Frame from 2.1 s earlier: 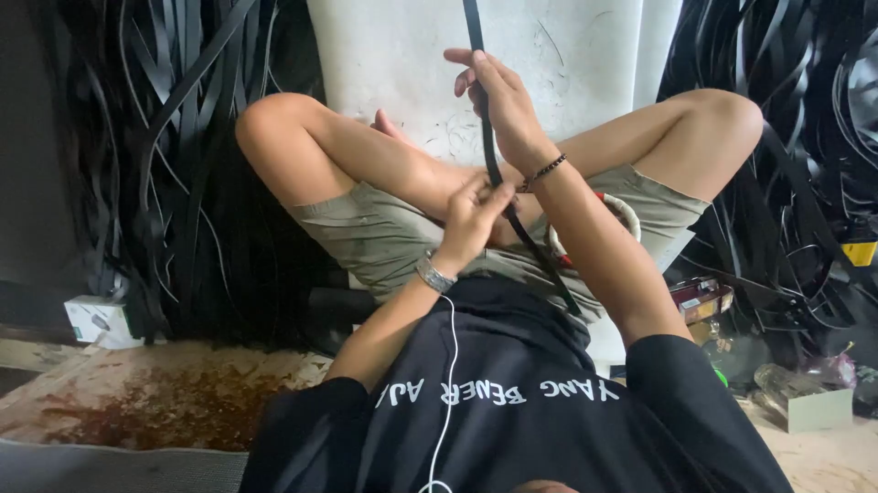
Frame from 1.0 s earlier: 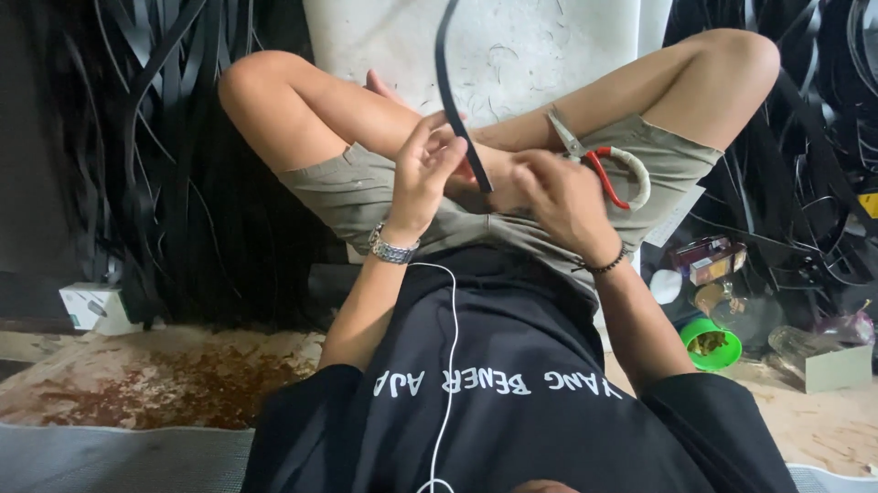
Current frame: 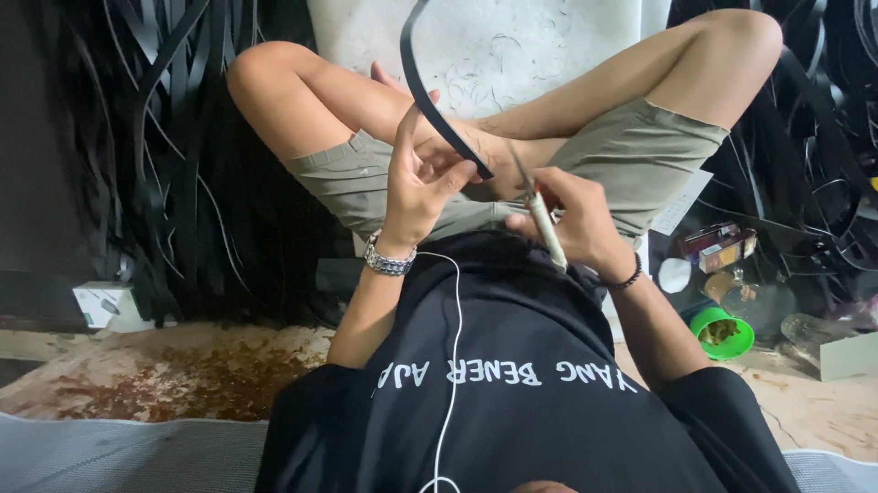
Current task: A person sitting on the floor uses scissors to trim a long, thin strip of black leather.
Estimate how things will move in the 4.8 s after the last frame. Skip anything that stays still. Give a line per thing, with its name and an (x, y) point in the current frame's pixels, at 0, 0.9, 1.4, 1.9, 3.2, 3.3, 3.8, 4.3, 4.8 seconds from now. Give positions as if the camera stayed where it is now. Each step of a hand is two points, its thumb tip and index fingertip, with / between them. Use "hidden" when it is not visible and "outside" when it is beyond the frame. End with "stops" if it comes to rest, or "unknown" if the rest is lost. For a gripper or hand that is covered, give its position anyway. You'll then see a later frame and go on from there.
long thin black leather strip: (423, 101) (430, 112) (448, 116) (455, 115) (419, 116) (423, 116) (427, 120) (436, 121) (445, 121)
left hand: (473, 170)/(430, 92) (478, 176)/(432, 103) (488, 188)/(449, 114) (497, 193)/(463, 120) (456, 158)/(421, 105) (461, 161)/(426, 108) (466, 168)/(432, 116) (477, 175)/(443, 119) (487, 182)/(458, 127)
right hand: (505, 224)/(532, 201) (498, 224)/(518, 199) (498, 217)/(520, 197) (511, 200)/(514, 198) (501, 219)/(505, 201) (503, 215)/(506, 196) (500, 221)/(511, 197) (509, 214)/(525, 213) (513, 198)/(532, 200)

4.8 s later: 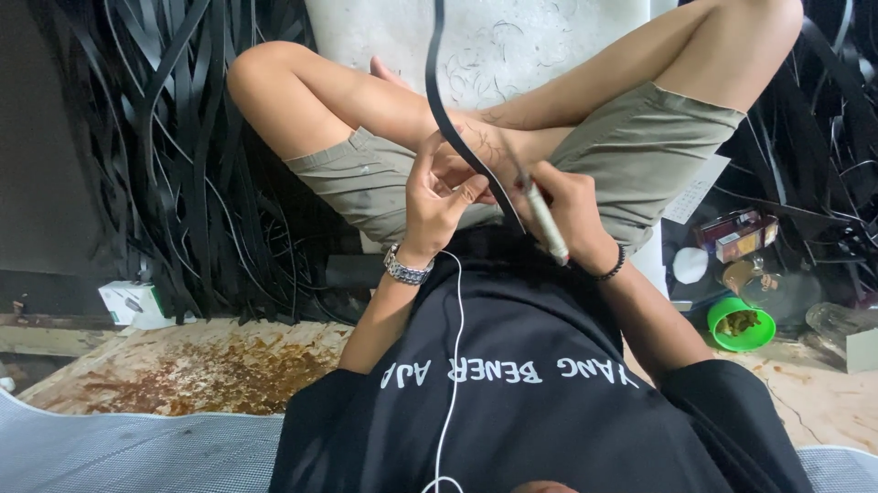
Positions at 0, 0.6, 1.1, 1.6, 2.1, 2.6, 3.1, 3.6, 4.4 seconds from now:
long thin black leather strip: (440, 118) (437, 124) (443, 127) (448, 130) (452, 134) (460, 134) (443, 137) (458, 144) (461, 144)
scissors with red and white handles: (534, 197) (547, 181) (520, 200) (522, 198) (521, 198) (532, 194) (539, 202) (516, 197) (517, 192)
left hand: (485, 179)/(454, 123) (445, 141)/(411, 77) (466, 154)/(426, 102) (473, 165)/(434, 110) (479, 170)/(442, 114) (488, 175)/(454, 119) (440, 140)/(409, 94) (464, 156)/(434, 111) (473, 161)/(443, 114)
right hand: (512, 194)/(531, 195) (531, 186)/(526, 199) (511, 201)/(515, 193) (522, 194)/(534, 203) (529, 188)/(531, 199) (505, 199)/(525, 204) (527, 207)/(532, 188) (508, 198)/(521, 200) (515, 182)/(527, 190)

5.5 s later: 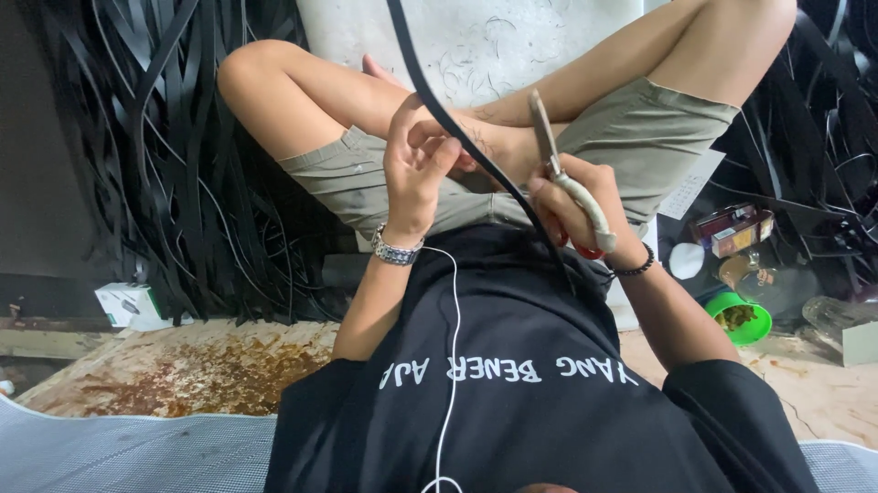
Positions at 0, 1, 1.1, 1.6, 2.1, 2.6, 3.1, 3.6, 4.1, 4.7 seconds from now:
scissors with red and white handles: (558, 175) (516, 195) (514, 192) (532, 168) (525, 193) (527, 204) (521, 195) (521, 195) (529, 193) (520, 194)
left hand: (456, 140)/(422, 89) (462, 157)/(420, 108) (465, 160)/(425, 111) (450, 140)/(408, 97) (451, 137)/(429, 96) (450, 144)/(420, 110) (470, 156)/(442, 119) (480, 165)/(451, 124) (466, 153)/(451, 116) (456, 143)/(429, 109)
right hand: (532, 181)/(539, 203) (523, 192)/(529, 195) (510, 185)/(523, 192) (502, 170)/(507, 166) (500, 193)/(510, 182) (511, 207)/(524, 191) (531, 185)/(535, 192) (524, 185)/(530, 196) (506, 196)/(521, 198) (513, 205)/(534, 197)

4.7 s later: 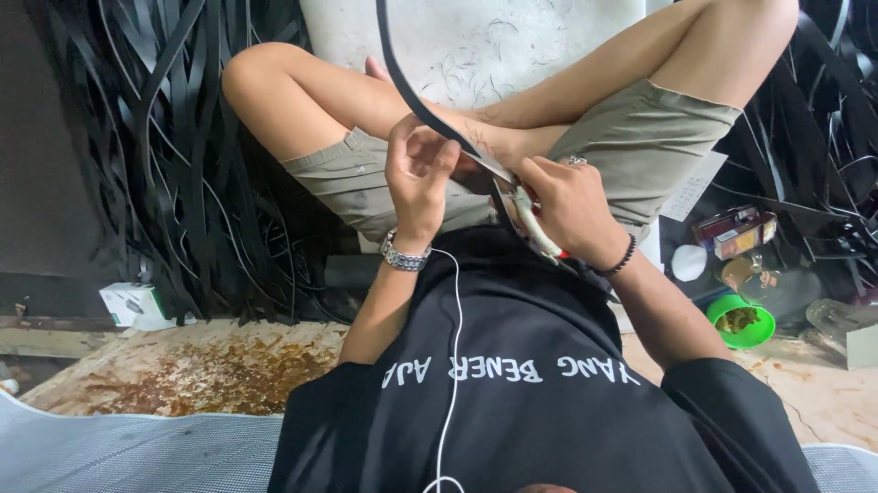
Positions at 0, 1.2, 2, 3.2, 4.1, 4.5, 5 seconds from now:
scissors with red and white handles: (520, 194) (518, 192) (521, 197) (527, 200) (517, 195) (520, 194) (534, 183)
left hand: (456, 144)/(428, 109) (470, 163)/(444, 121) (463, 154)/(431, 112) (462, 150)/(443, 109) (465, 158)/(439, 115) (478, 165)/(451, 121) (489, 174)/(470, 132)
right hand: (512, 205)/(534, 197) (526, 187)/(528, 195) (525, 187)/(528, 195) (507, 202)/(523, 206) (518, 191)/(525, 195) (520, 191)/(528, 196) (508, 187)/(529, 201)

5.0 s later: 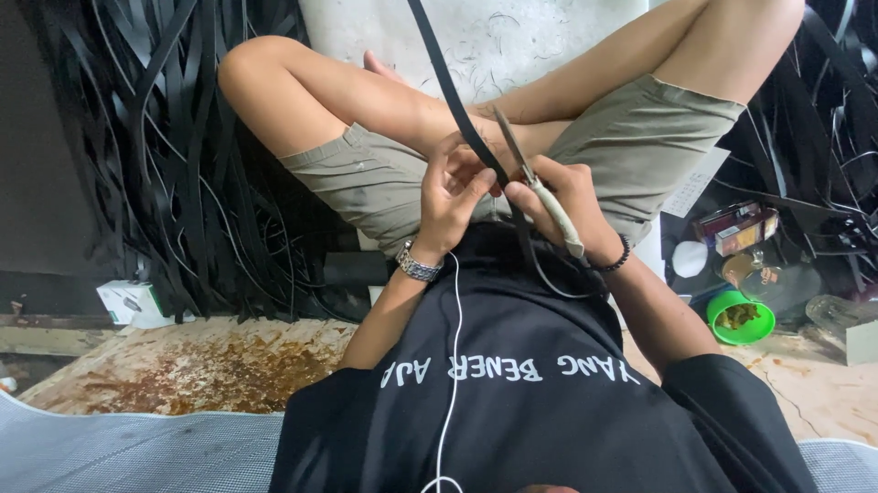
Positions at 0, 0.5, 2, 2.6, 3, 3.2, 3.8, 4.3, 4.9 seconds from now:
long thin black leather strip: (476, 142) (467, 157) (476, 146) (474, 150) (472, 151) (473, 152) (482, 159) stops
scissors with red and white handles: (535, 183) (553, 181) (538, 200) (526, 198) (524, 195) (526, 196) (538, 183) (536, 196) (520, 198)
left hand: (490, 174)/(472, 131) (453, 148)/(435, 109) (476, 156)/(463, 116) (477, 160)/(446, 117) (478, 165)/(448, 121) (479, 168)/(451, 123) (483, 174)/(458, 129) (458, 145)/(441, 104) (462, 158)/(438, 120)
right hand: (509, 187)/(530, 201) (532, 183)/(543, 183) (516, 203)/(531, 205) (523, 195)/(525, 194) (519, 202)/(532, 199) (521, 199)/(538, 199) (518, 188)/(539, 197) (506, 203)/(524, 211) (517, 194)/(527, 197)

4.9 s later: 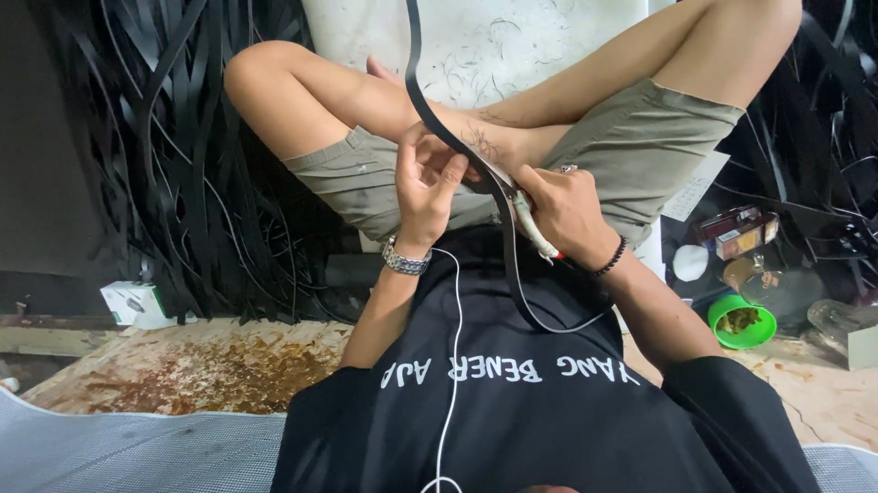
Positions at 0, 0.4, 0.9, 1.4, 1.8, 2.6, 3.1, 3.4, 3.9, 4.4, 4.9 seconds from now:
long thin black leather strip: (477, 163) (478, 162) (483, 166) (472, 172) (482, 171) (486, 170) (485, 166) (504, 163) (503, 148) (482, 139) (494, 115)
scissors with red and white handles: (519, 197) (518, 195) (528, 183) (530, 195) (519, 198) (574, 170) (544, 201) (569, 191) (562, 169) (551, 170) (570, 173)
left hand: (461, 158)/(437, 120) (470, 163)/(445, 122) (475, 168)/(452, 127) (460, 163)/(432, 117) (468, 164)/(437, 116) (445, 131)/(416, 91) (443, 128)/(408, 93) (442, 128)/(420, 105) (476, 138)/(499, 117) (431, 97)/(443, 75) outside
right hand: (516, 194)/(525, 197) (512, 195)/(527, 195) (501, 187)/(510, 193) (505, 198)/(523, 184) (510, 202)/(525, 197) (547, 174)/(570, 160) (506, 227)/(519, 204) (552, 227)/(552, 203) (536, 188)/(543, 168) (529, 197)/(532, 177) (552, 190)/(539, 171)

